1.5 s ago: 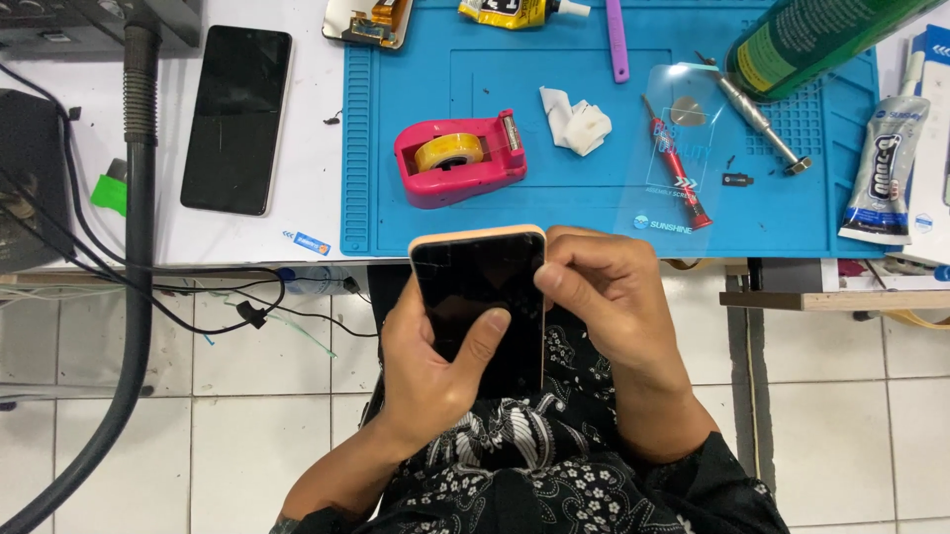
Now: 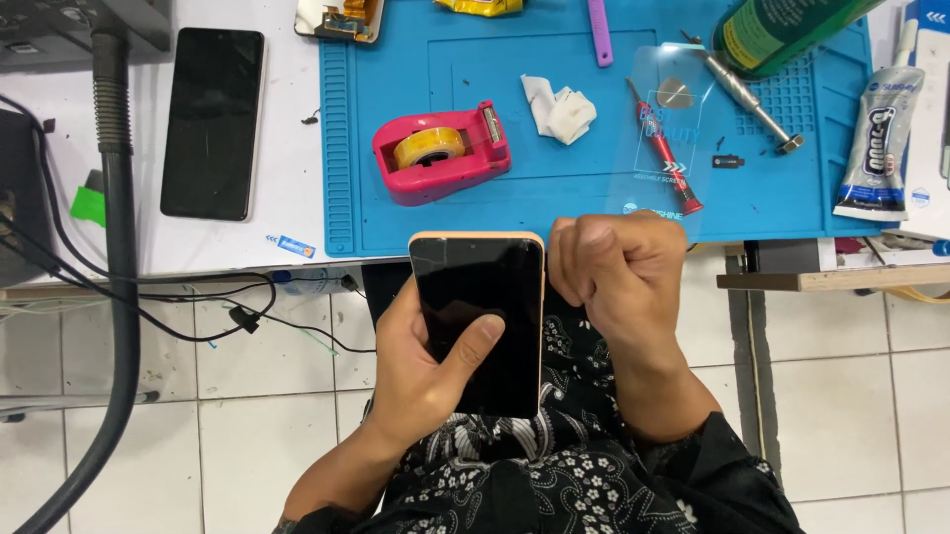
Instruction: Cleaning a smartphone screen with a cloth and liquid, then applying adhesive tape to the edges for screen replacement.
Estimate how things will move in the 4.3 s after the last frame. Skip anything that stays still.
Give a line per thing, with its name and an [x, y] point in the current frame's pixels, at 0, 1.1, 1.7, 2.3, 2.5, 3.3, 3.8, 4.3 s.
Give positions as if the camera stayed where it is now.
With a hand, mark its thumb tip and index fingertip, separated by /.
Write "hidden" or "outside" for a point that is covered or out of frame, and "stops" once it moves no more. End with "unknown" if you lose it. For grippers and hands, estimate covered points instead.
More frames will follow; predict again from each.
smartphone with peach frame: [478, 322] [436, 266] [448, 287] [439, 284] [420, 276] [428, 282] stops
left hand: [496, 320]/[477, 273] [450, 250]/[427, 235] [472, 286]/[440, 261] [464, 285]/[425, 255] [444, 278]/[405, 256] [454, 289]/[417, 267] [453, 279]/[422, 256] [455, 289]/[426, 268]
right hand: [590, 224]/[595, 295] [514, 287]/[499, 248] [516, 258]/[534, 305] [510, 261]/[521, 300] [499, 273]/[493, 283] [499, 263]/[507, 299] [499, 262]/[500, 293] [501, 272]/[499, 298]

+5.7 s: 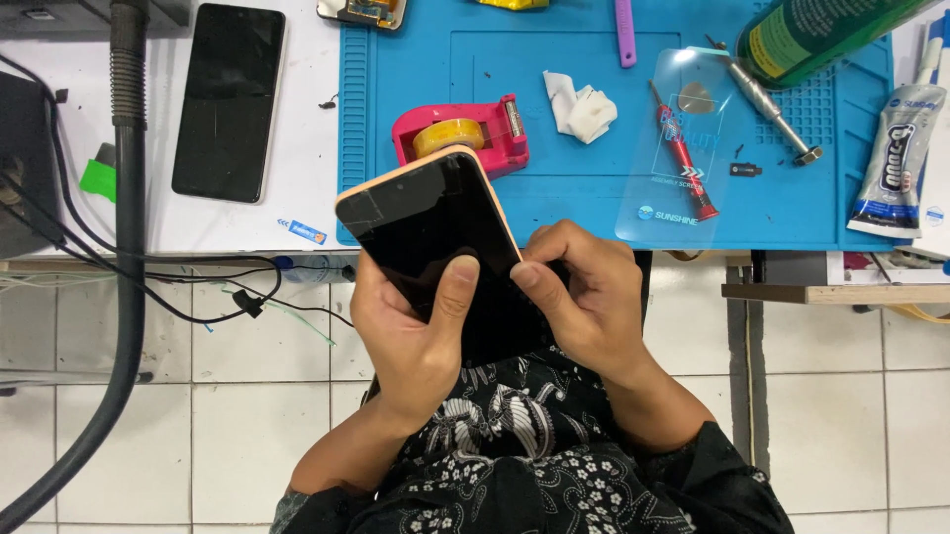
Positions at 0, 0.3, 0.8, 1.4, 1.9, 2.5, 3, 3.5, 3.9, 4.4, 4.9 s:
smartphone with peach frame: [442, 255] [425, 248] [445, 262] [430, 255] [433, 257] [444, 257] [441, 256] [449, 261] [447, 260] [477, 256] [434, 260]
green spray can: [812, 37] [812, 37] [812, 37] [812, 37] [812, 37] [812, 37] [812, 37] [812, 37] [812, 37] outside [848, 77]
left hand: [459, 259]/[432, 233] [432, 253]/[404, 229] [460, 264]/[431, 240] [440, 258]/[410, 233] [445, 256]/[421, 234] [460, 260]/[434, 233] [456, 259]/[430, 234] [463, 257]/[437, 231] [464, 256]/[435, 221] [496, 250]/[455, 194] [447, 246]/[412, 199]
right hand: [514, 262]/[513, 279] [509, 279]/[493, 263] [520, 269]/[511, 283] [516, 292]/[493, 275] [509, 295]/[492, 272] [524, 293]/[502, 274] [520, 302]/[500, 272] [598, 237]/[562, 224] [641, 227]/[604, 224] outside unknown

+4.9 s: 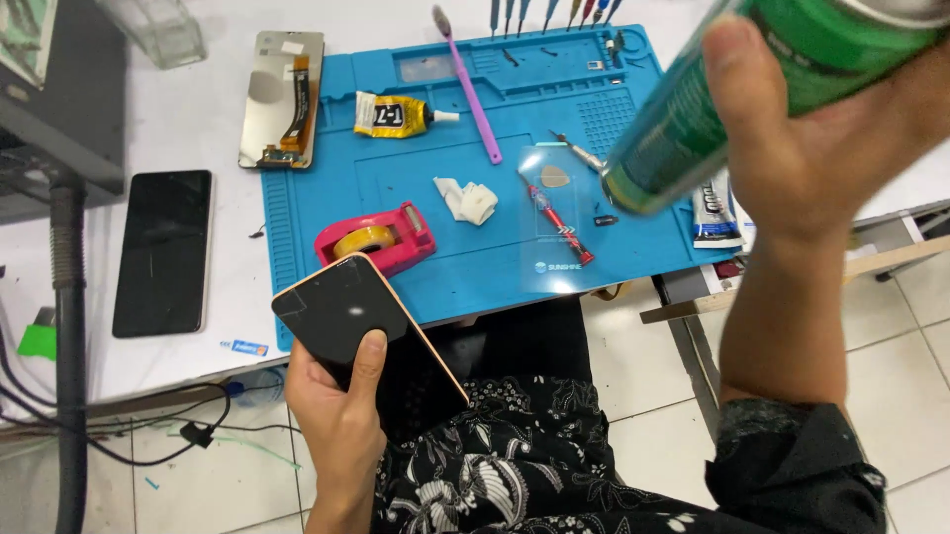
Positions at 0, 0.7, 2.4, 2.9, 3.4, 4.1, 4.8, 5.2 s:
smartphone with peach frame: [370, 344] [347, 344] [364, 341] [353, 324] [371, 304] [426, 326] [406, 345] [412, 339]
green spray can: [638, 154] [602, 282] [614, 139] stops
white cleaning cloth: [466, 200] [466, 200] [466, 200] [492, 216] [500, 364] [446, 243] [462, 271] [536, 293]
left hand: [378, 330]/[342, 295] [356, 338]/[326, 306] [371, 332]/[336, 299] [361, 319]/[338, 281] [380, 299]/[356, 256] [441, 325]/[402, 275] [430, 353]/[381, 309] [416, 335]/[393, 283]

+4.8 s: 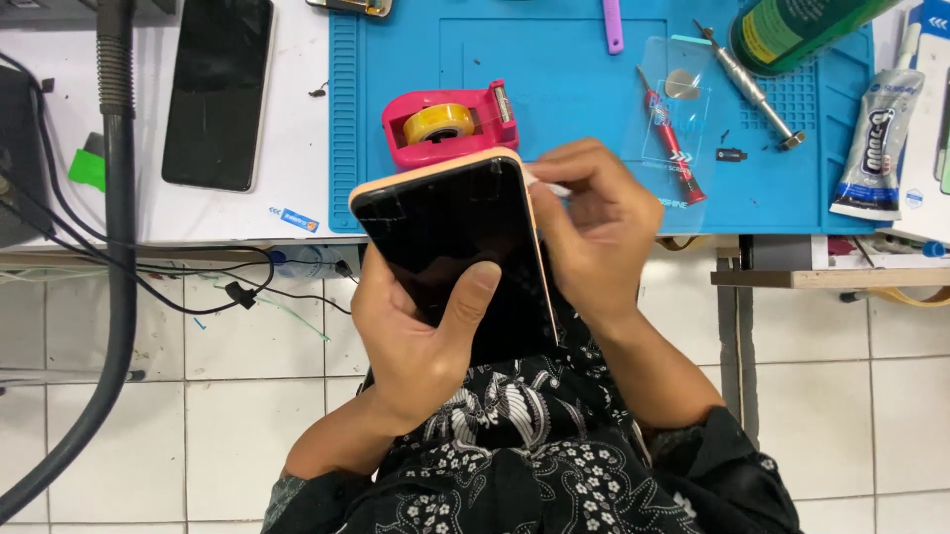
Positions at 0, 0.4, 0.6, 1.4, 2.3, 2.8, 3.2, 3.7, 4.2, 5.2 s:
smartphone with peach frame: [460, 252] [468, 247] [471, 246] [444, 205] [410, 189] [462, 229] [378, 188] [423, 209] [439, 226] [320, 195]
white cleaning cloth: [537, 181] [625, 222] [601, 179] [519, 254] [516, 273] [508, 128] [526, 301] [524, 274] [516, 195] [475, 170]
left hand: [487, 267]/[438, 207] [476, 242]/[456, 180] [484, 242]/[463, 180] [459, 200]/[432, 158] [428, 189]/[391, 143] [480, 222]/[443, 172] [393, 185]/[353, 140] [439, 204]/[415, 161] [463, 225]/[427, 187] [317, 190]/[295, 149]
right hand: [537, 169]/[542, 170] [611, 217]/[627, 223] [616, 194]/[607, 170] [520, 247]/[520, 241] [509, 263]/[520, 261] [501, 126]/[515, 123] [525, 293]/[538, 288] [513, 265]/[532, 265] [503, 189]/[524, 189] [534, 154]/[468, 78]

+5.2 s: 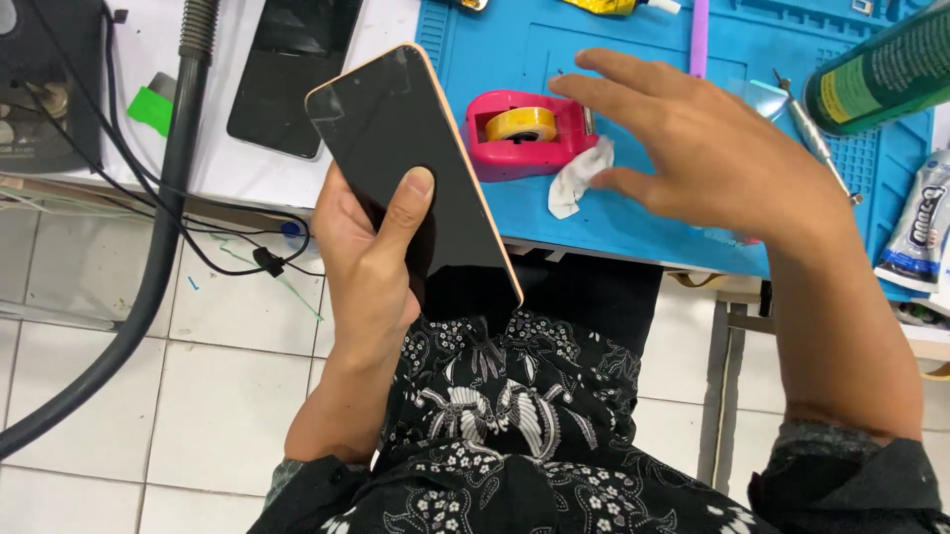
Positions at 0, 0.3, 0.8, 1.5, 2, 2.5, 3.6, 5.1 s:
smartphone with peach frame: [416, 178] [404, 175] [405, 168] [441, 209] [447, 205] [452, 201] [500, 252] [475, 256]
white cleaning cloth: [580, 177] [580, 177] [688, 107] [703, 109] stops
piece of clear tape: hidden hidden hidden hidden [605, 114] [606, 154] [535, 275] hidden
left hand: [421, 172]/[396, 127] [410, 169]/[383, 120] [414, 162]/[387, 116] [449, 196]/[435, 149] [454, 191]/[441, 144] [465, 187]/[450, 141] [495, 216]/[504, 184] [466, 205]/[514, 176]
right hand: [617, 171]/[568, 87] [703, 123]/[660, 117] [706, 133]/[691, 71] [579, 127]/[566, 121] [613, 108]/[633, 118] [608, 161]/[620, 164] [553, 278]/[559, 284] [617, 114]/[630, 129]

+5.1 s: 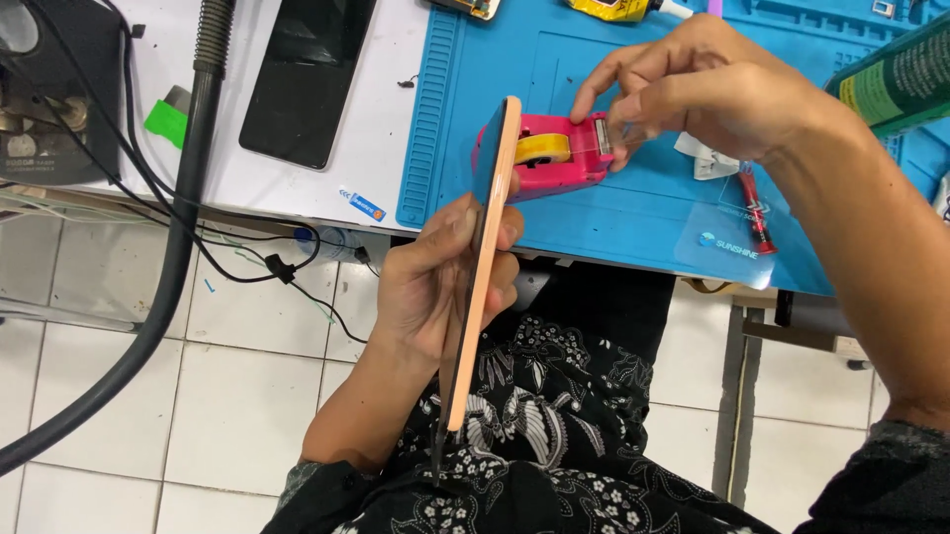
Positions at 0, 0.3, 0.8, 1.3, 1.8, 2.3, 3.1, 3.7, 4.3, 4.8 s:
smartphone with peach frame: [479, 267] [489, 267] [522, 256] [543, 269] [552, 351] [504, 187] [442, 139] [442, 190] [489, 206] [507, 204]
piece of clear tape: hidden hidden hidden hidden hidden [563, 208] [500, 102] [461, 141] [508, 161] [536, 167]
piece of clear tape: [607, 131] [606, 151] [604, 203] [610, 216] [603, 283] [556, 130] hidden hidden hidden hidden
black charging cable: [439, 452] [443, 451] hidden hidden hidden hidden [570, 314] [629, 221] [658, 252] [660, 284]
left hand: [470, 217]/[519, 187] [479, 220]/[515, 204] [538, 245]/[517, 172] [549, 270]/[525, 206] [551, 324]/[598, 276] [496, 176]/[480, 107] [479, 208]/[456, 155] [504, 252]/[464, 209] [467, 244]/[448, 204] [472, 236]/[468, 218]
right hand: [623, 124]/[637, 139] [646, 119]/[679, 112] [629, 191]/[623, 211] [584, 204]/[644, 210] [629, 287]/[604, 237] [564, 276]/[553, 260] [637, 242]/[601, 213] [572, 268]/[545, 235] [664, 261]/[673, 239] [635, 270]/[637, 262]

